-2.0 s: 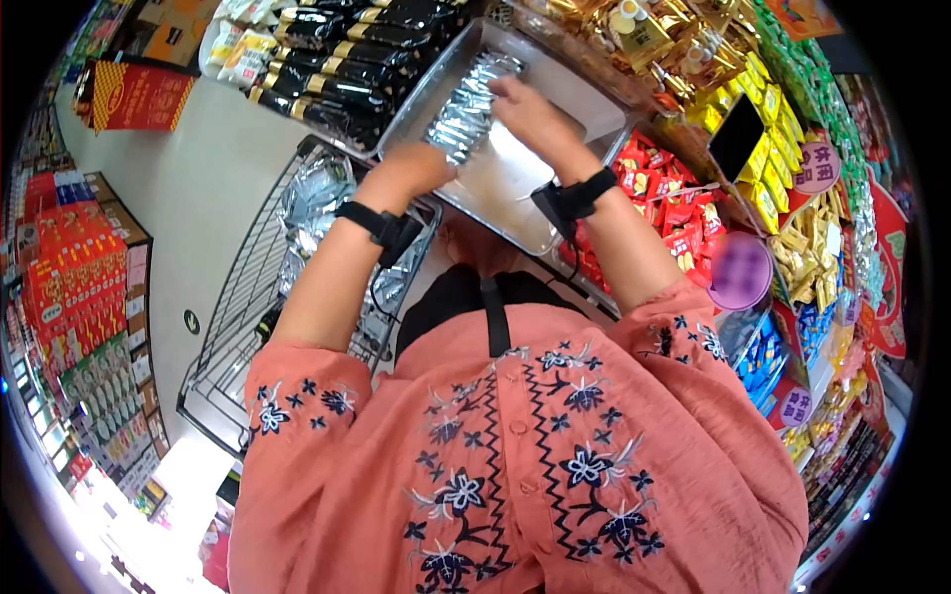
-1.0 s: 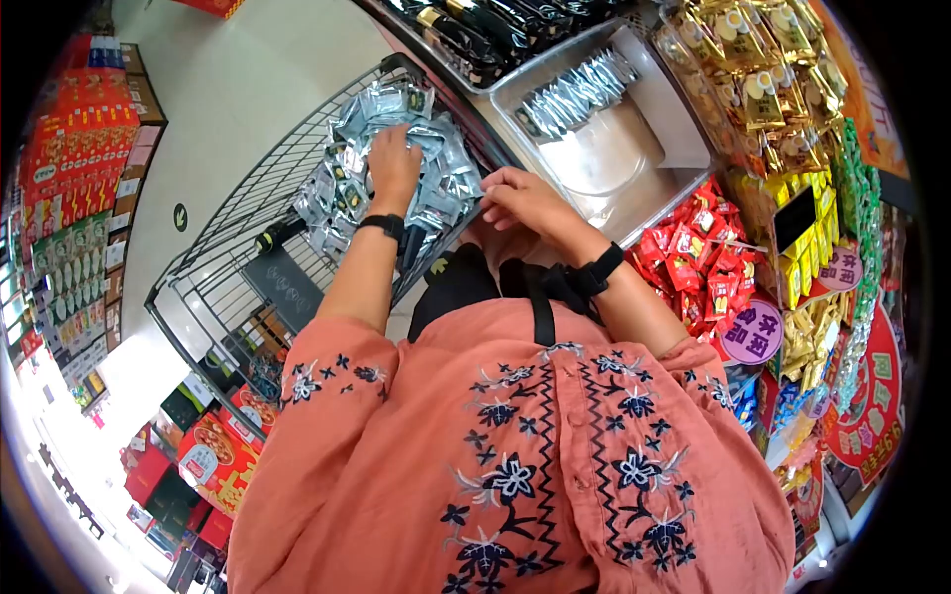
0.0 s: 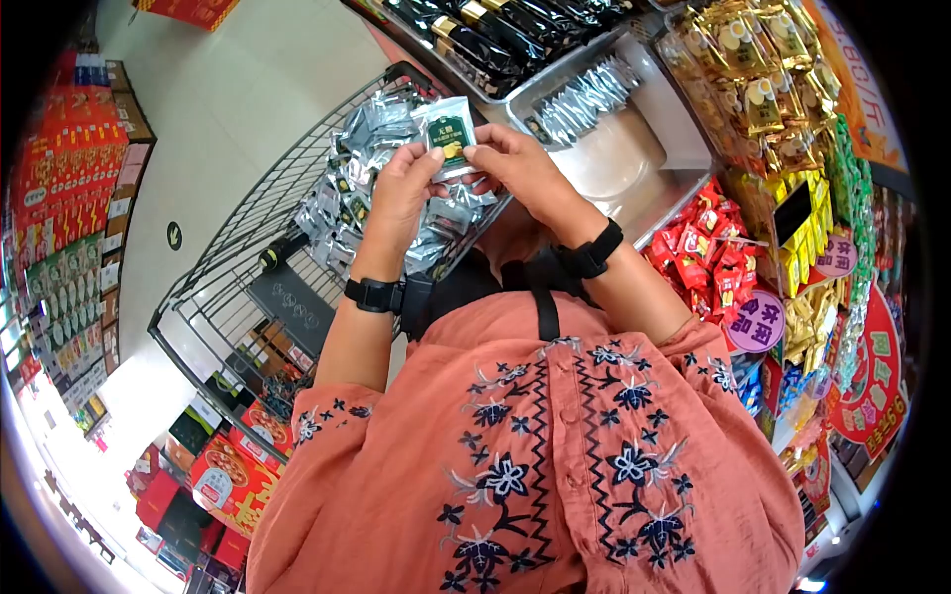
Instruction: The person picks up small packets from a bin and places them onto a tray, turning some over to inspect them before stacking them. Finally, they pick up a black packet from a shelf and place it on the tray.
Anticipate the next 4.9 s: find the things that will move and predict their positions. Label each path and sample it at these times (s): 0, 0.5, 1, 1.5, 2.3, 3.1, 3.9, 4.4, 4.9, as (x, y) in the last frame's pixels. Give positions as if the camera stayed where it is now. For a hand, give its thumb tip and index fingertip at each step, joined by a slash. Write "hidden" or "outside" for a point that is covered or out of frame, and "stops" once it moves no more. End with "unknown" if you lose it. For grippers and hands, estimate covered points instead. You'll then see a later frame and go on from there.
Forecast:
silver packet with green label: (447, 137) (534, 106) (572, 130) (565, 133) hidden hidden hidden hidden hidden
long black packet with gold ends: hidden hidden hidden hidden (436, 127) (404, 97) outside stops
left hand: (437, 151)/(442, 147) (511, 111)/(511, 99) (561, 116)/(568, 118) (567, 123)/(571, 120) (425, 123)/(413, 139) (376, 82)/(360, 89) outside outside outside
right hand: (467, 151)/(461, 146) (581, 118)/(572, 107) (584, 148)/(577, 142) (564, 148)/(557, 148) (587, 143)/(577, 141) (560, 132)/(550, 127) (581, 141)/(567, 139) stops

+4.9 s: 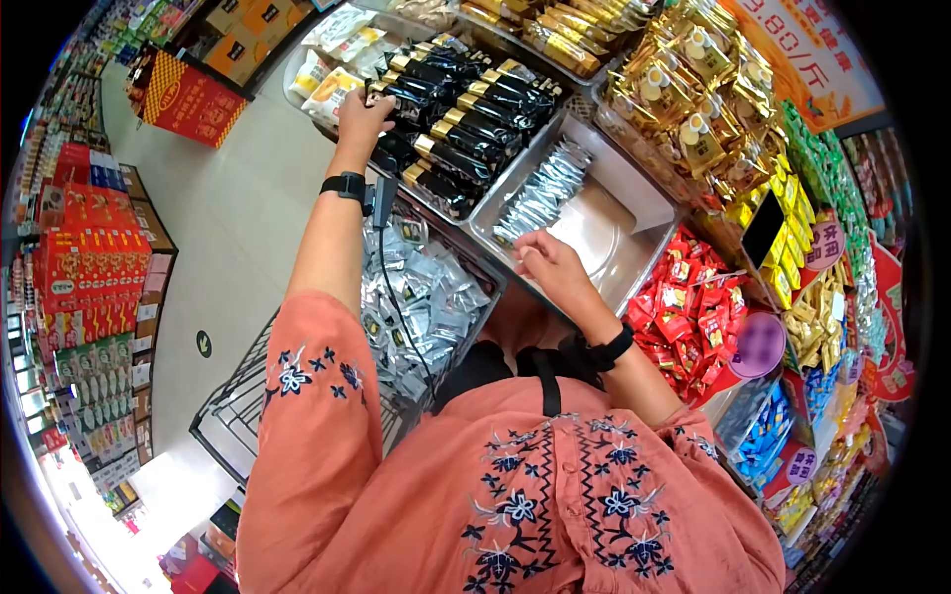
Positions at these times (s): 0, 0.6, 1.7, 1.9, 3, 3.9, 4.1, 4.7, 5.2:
long black packet with gold ends: (398, 105) (397, 108) (388, 104) (393, 103) (363, 109) (396, 106) (395, 106) (405, 107) (396, 107)
left hand: (393, 96)/(382, 95) (344, 132)/(332, 127) (386, 88)/(351, 111) (395, 85)/(364, 111) (345, 98)/(349, 88) (383, 100)/(388, 107) (385, 96)/(380, 106) (399, 97)/(368, 98) (352, 150)/(342, 150)
right hand: (525, 248)/(517, 248) (515, 247)/(508, 249) (482, 283)/(477, 279) (486, 280)/(481, 277) (481, 278)/(477, 275) (483, 273)/(477, 268) stops

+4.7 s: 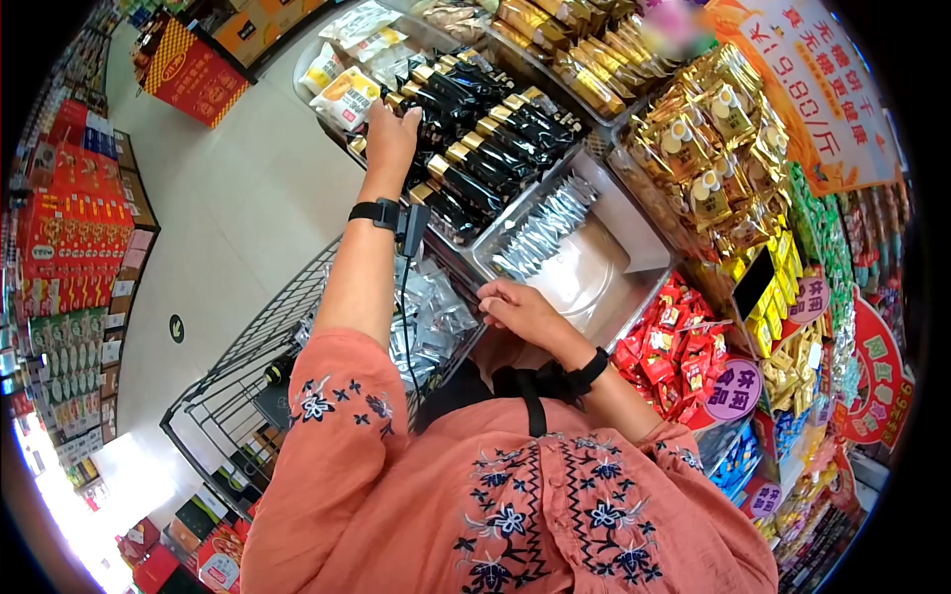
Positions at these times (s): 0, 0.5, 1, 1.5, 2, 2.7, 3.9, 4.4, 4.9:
silver packet with green label: hidden hidden hidden (398, 276) (418, 294) (460, 298) (520, 284) (524, 275) hidden
left hand: (417, 110)/(384, 105) (365, 161)/(351, 158) (417, 313)/(401, 295) (420, 295)/(410, 285) (400, 303)/(404, 297) (428, 293)/(434, 285) (519, 264)/(517, 264) (525, 284)/(501, 281) (438, 258)/(439, 256)
right hand: (486, 302)/(479, 298) (491, 303)/(484, 297) (480, 326)/(476, 320) (486, 334)/(481, 330) (469, 303)/(460, 290) (487, 303)/(482, 305) (537, 280)/(526, 283) (528, 280)/(515, 277) (569, 266)/(554, 267)

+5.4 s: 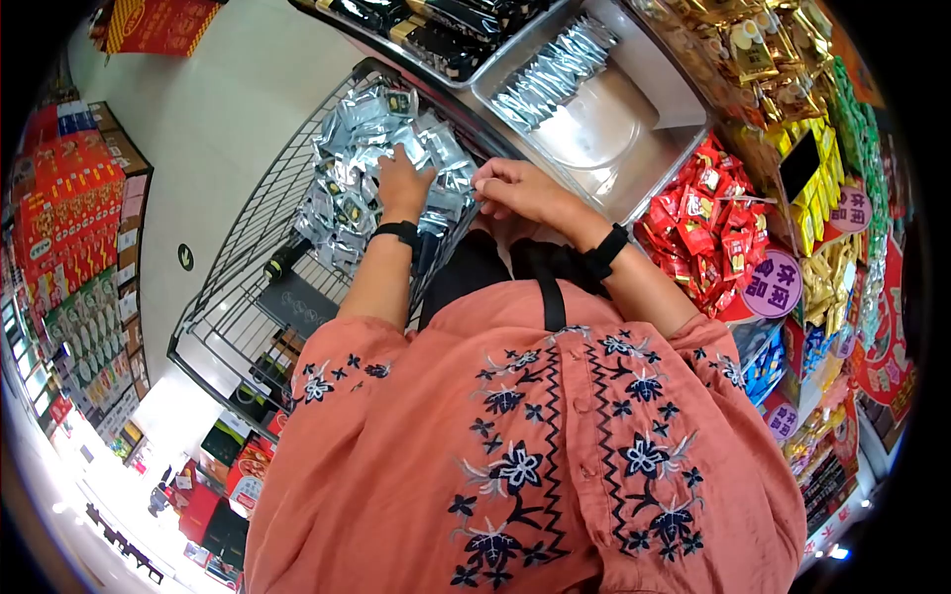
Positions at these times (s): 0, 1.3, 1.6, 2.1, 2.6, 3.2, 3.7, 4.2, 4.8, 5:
silver packet with green label: (409, 148) (410, 146) (421, 139) (432, 83) (488, 78) (532, 105) stops
left hand: (432, 172)/(399, 146) (405, 166)/(412, 160) (416, 160)/(422, 155) (442, 104)/(434, 86) (484, 104)/(476, 90) (524, 85)/(530, 84) (517, 97)/(518, 99) (518, 94)/(520, 97) (515, 113)/(503, 112) (514, 112)/(503, 108)
right hand: (479, 184)/(474, 187) (446, 143)/(445, 144) (459, 140)/(458, 144) (535, 111)/(523, 118) (522, 117)/(517, 120) (560, 91)/(527, 113) (536, 106)/(523, 115) (524, 126)/(528, 130) stops

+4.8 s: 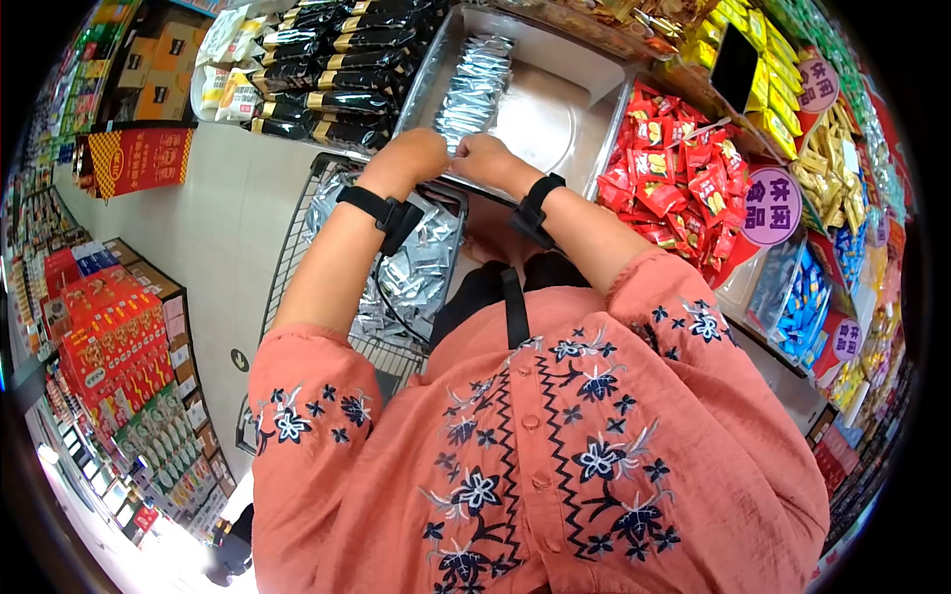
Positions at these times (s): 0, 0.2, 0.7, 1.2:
left hand: (440, 160)/(431, 162) (440, 158)/(432, 158) (439, 155)/(432, 157) (431, 133)/(429, 127)

